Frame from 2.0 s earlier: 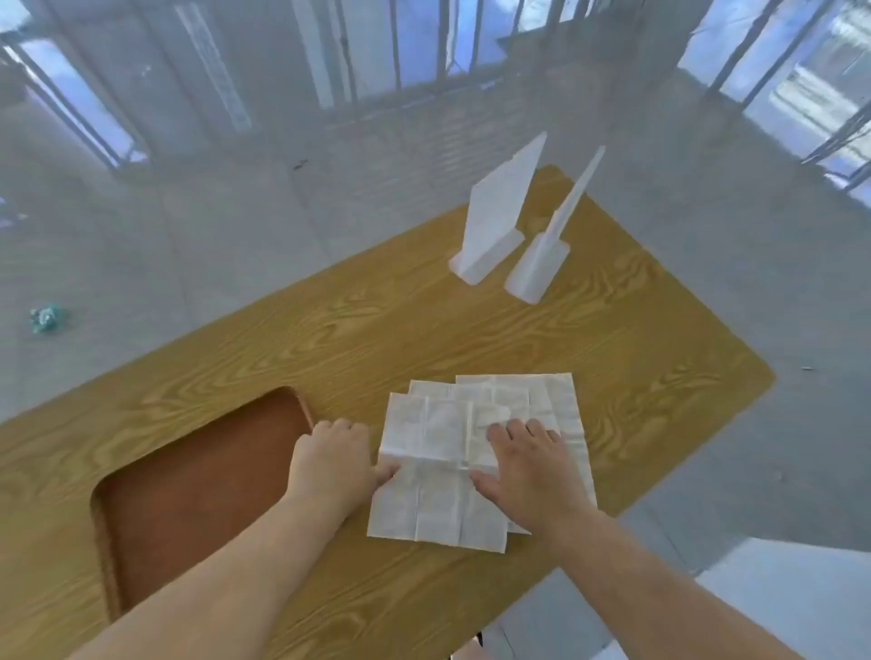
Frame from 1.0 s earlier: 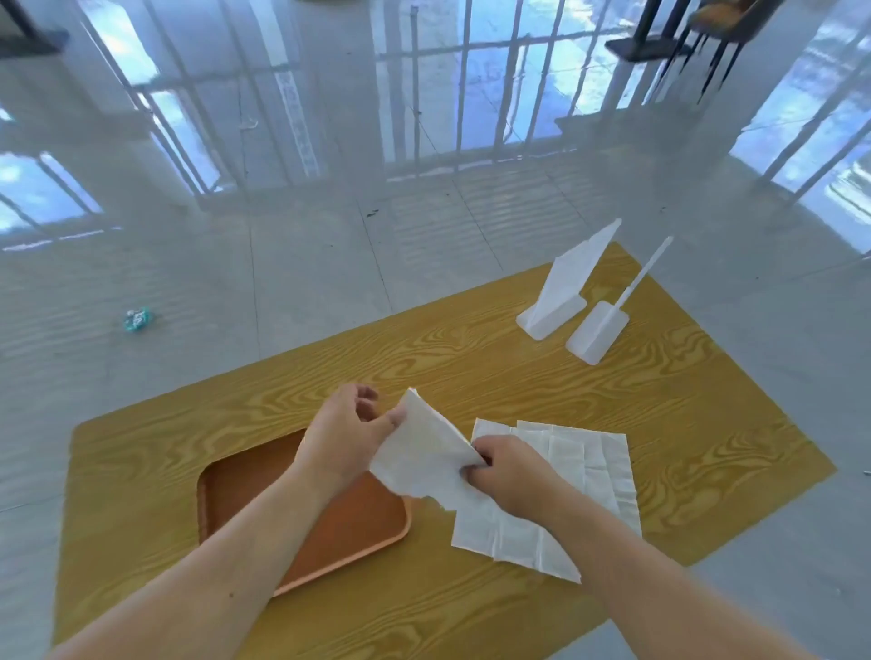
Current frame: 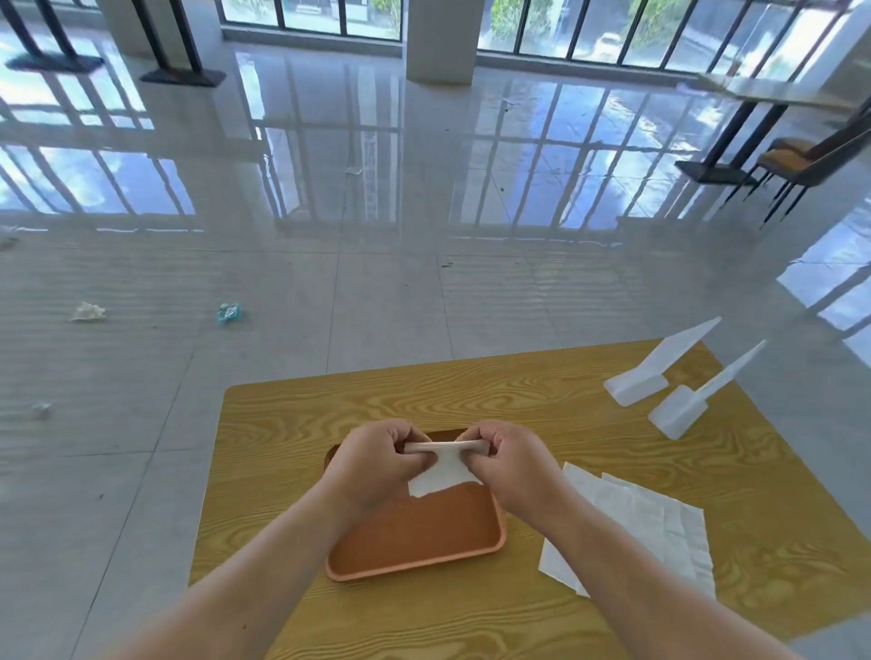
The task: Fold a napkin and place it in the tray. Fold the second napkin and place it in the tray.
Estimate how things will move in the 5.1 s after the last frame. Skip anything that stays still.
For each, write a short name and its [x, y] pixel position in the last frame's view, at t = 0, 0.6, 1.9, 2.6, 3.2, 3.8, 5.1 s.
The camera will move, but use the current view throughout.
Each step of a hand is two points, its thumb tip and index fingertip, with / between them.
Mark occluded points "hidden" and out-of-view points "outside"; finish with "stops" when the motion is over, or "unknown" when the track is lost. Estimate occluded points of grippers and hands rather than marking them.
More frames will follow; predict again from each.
white paper napkin: [444, 464] [492, 416] [420, 487] [420, 496] stops
white paper napkin: [608, 520] [608, 520] [608, 520] [640, 524] [639, 472] [523, 448] [432, 437]
left hand: [433, 458]/[431, 453] [492, 399]/[488, 409] [432, 519]/[418, 499] [585, 514]/[580, 509] [599, 460]/[592, 460] [493, 418]/[478, 461] [421, 418]/[422, 422]
right hand: [464, 449]/[455, 451] [508, 402]/[493, 407] [466, 515]/[452, 482] [655, 552]/[652, 555] [608, 517]/[612, 480] [521, 457]/[506, 448] [443, 422]/[430, 422]

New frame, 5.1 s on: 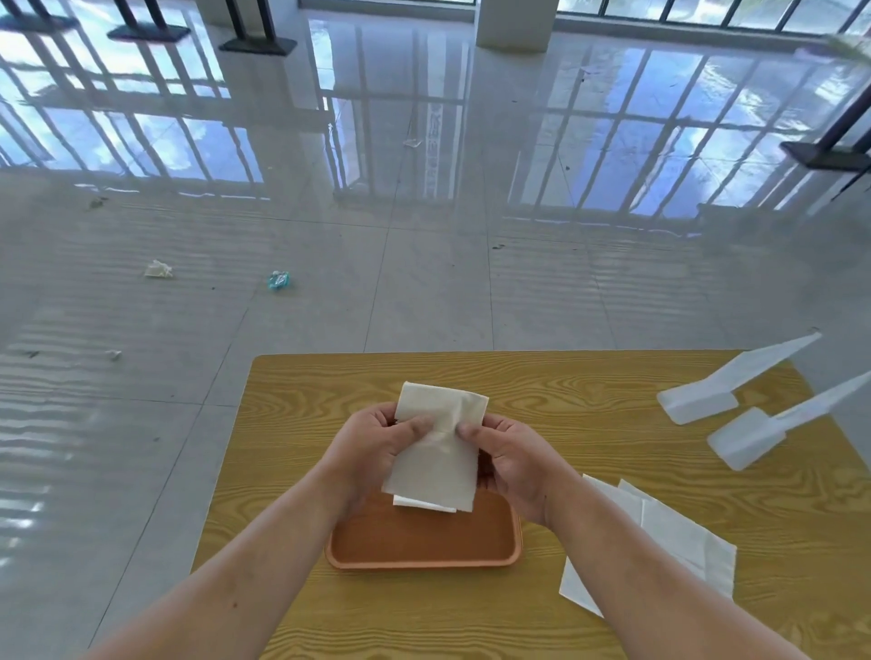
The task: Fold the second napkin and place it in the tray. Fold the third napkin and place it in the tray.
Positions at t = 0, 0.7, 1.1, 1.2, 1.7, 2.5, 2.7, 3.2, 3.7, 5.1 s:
white paper napkin: [437, 445] [434, 473] [431, 483] stops
white paper napkin: [633, 538] [633, 538] [633, 538] [633, 538] [633, 538] [641, 564] [639, 565] [681, 560] [608, 472] [481, 423]
left hand: [432, 420]/[433, 422] [411, 471]/[415, 445] [418, 516]/[424, 484] [417, 518]/[421, 485] [596, 523]/[586, 490] [656, 520]/[642, 493] [653, 518]/[638, 496] [689, 526]/[678, 518] [587, 428]/[588, 440] [457, 369]/[456, 367]
right hand: [456, 425]/[442, 424] [469, 485]/[457, 454] [455, 524]/[440, 495] [453, 526]/[437, 496] [633, 559]/[622, 522] [686, 615]/[666, 575] [685, 614]/[666, 573] [716, 594]/[720, 566] [647, 501]/[611, 488] [509, 448]/[512, 414]

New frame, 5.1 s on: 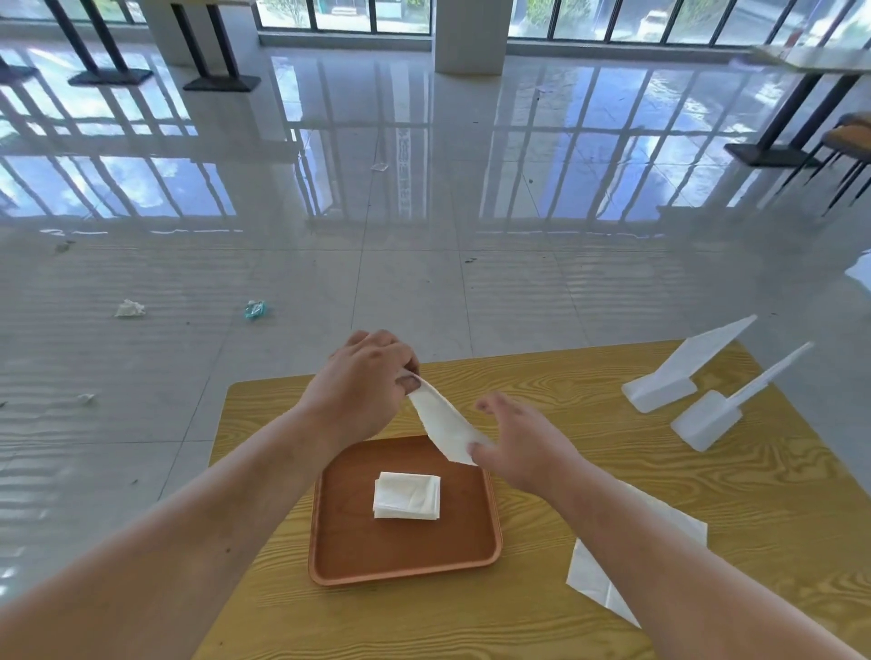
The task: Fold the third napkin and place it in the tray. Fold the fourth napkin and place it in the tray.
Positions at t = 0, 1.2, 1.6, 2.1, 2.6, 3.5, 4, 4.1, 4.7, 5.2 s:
white paper napkin: [444, 422] [414, 437] [422, 431] [415, 427] [415, 426] [422, 417] [409, 489] stops
left hand: [417, 373]/[416, 372] [404, 405]/[402, 409] [415, 428]/[405, 380] [405, 419]/[398, 388] [407, 405]/[405, 395] [400, 411]/[401, 392] [389, 479]/[375, 468] [390, 499]/[386, 467] [530, 499]/[525, 476] [615, 533]/[608, 524]
right hand: [474, 444]/[476, 412] [424, 434]/[452, 363] [435, 431]/[440, 387] [433, 425]/[428, 399] [441, 393]/[440, 389] [441, 420]/[435, 397] [434, 486]/[441, 473] [432, 499]/[433, 468] [566, 524]/[559, 494] [693, 578]/[684, 573]

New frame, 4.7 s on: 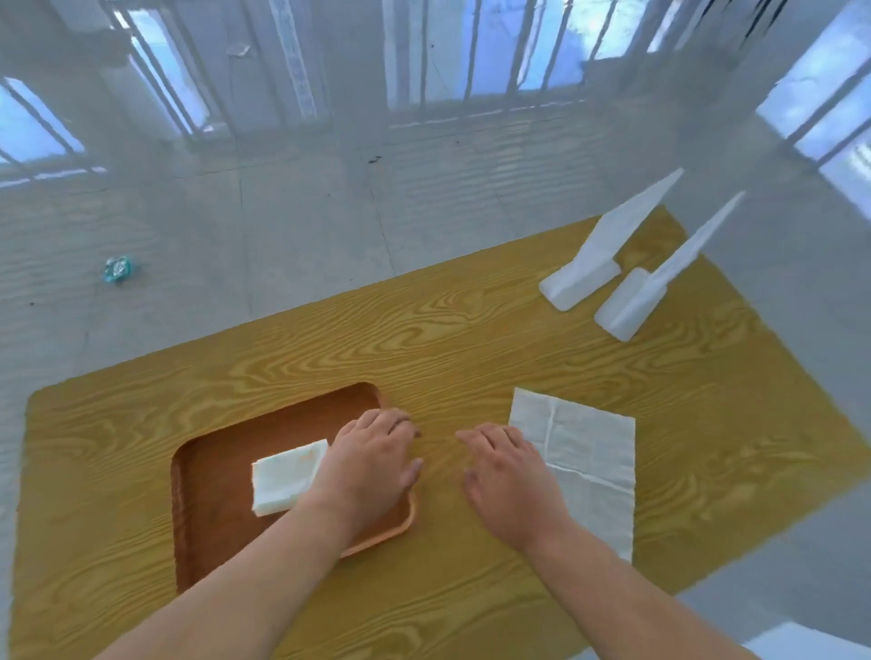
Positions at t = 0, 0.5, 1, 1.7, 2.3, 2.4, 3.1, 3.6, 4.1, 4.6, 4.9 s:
white paper napkin: [576, 471] [579, 466] [581, 406] [219, 455] [104, 490] [93, 496] [143, 463] [153, 452] [247, 485] [272, 484] [268, 486]
left hand: [423, 455]/[418, 426] [529, 456]/[523, 446] [508, 380]/[516, 377] [229, 422]/[229, 399] [156, 469]/[138, 428] [151, 458]/[140, 454] [168, 439]/[188, 432] [170, 441]/[172, 411] [248, 486]/[233, 466] [288, 529]/[286, 479] [292, 535]/[285, 483]
right hand: [470, 470]/[461, 435] [612, 481]/[603, 476] [619, 423]/[613, 414] [274, 434]/[302, 355] [198, 444]/[180, 413] [204, 439]/[172, 442] [221, 411]/[212, 411] [248, 424]/[231, 387] [298, 474]/[305, 440] [323, 507]/[304, 476] [322, 506]/[300, 468]

